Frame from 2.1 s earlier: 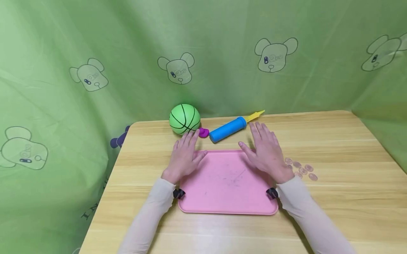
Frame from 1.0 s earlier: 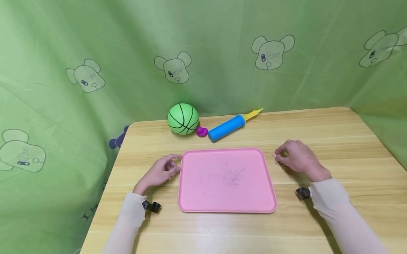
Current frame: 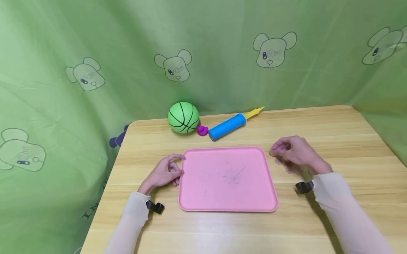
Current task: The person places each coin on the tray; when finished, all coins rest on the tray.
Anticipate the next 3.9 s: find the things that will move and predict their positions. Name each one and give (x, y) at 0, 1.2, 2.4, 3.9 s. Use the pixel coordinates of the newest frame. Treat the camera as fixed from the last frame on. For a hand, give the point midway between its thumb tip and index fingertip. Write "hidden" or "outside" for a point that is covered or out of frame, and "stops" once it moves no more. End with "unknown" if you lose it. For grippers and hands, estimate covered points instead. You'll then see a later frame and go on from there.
small copper coin: (272, 152) (205, 161) (196, 160) (196, 160)
right hand: (280, 152) (215, 159) (208, 158) (284, 158)

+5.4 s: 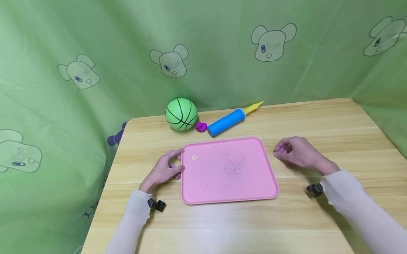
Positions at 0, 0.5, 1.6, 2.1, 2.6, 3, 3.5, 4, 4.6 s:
small copper coin: (277, 152) (265, 148) (223, 152) (206, 155) stops
right hand: (284, 154) (274, 146) (230, 150) (214, 153) (214, 153) (214, 153) (213, 152) (224, 149) (281, 137)

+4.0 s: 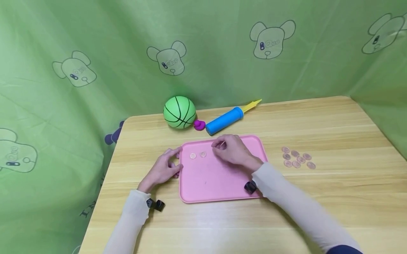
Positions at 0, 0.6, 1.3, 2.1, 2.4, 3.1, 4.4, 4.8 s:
small copper coin: (286, 150) (286, 150) (286, 150) (285, 148) (285, 148) (284, 149) (259, 148) (242, 148)
right hand: (223, 148) (279, 135) (294, 148) (292, 149) (291, 150) (290, 150) (266, 146) (252, 147)

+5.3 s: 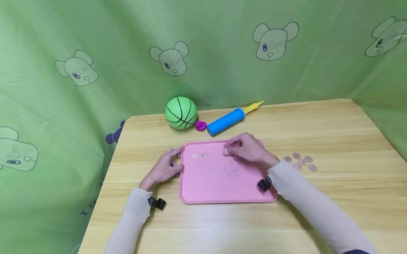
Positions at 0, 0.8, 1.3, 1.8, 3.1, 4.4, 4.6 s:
small copper coin: (226, 152) (215, 153) stops
right hand: (236, 149) (226, 150) (225, 152) (230, 151) (313, 148) (317, 158) (315, 160)

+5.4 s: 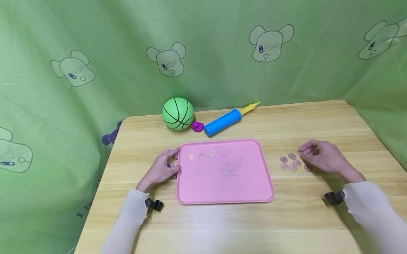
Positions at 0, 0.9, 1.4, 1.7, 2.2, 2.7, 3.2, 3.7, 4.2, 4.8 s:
small copper coin: (302, 152) (269, 144) (245, 143) (234, 147) (224, 151) stops
right hand: (308, 153) (275, 143) (252, 142) (243, 145) (231, 150) (230, 152) (231, 152) (231, 152) (238, 146) (265, 144)

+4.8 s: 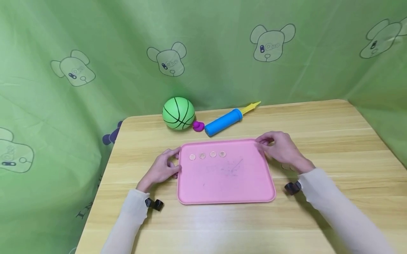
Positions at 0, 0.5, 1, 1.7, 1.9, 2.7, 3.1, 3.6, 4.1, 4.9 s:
small copper coin: hidden hidden hidden (293, 155) (293, 155) (295, 154) (291, 150) (260, 149) (238, 150) (232, 153)
right hand: (266, 144) (287, 147) (294, 154) (297, 153) (297, 153) (298, 152) (295, 148) (268, 145) (246, 146) (242, 149)

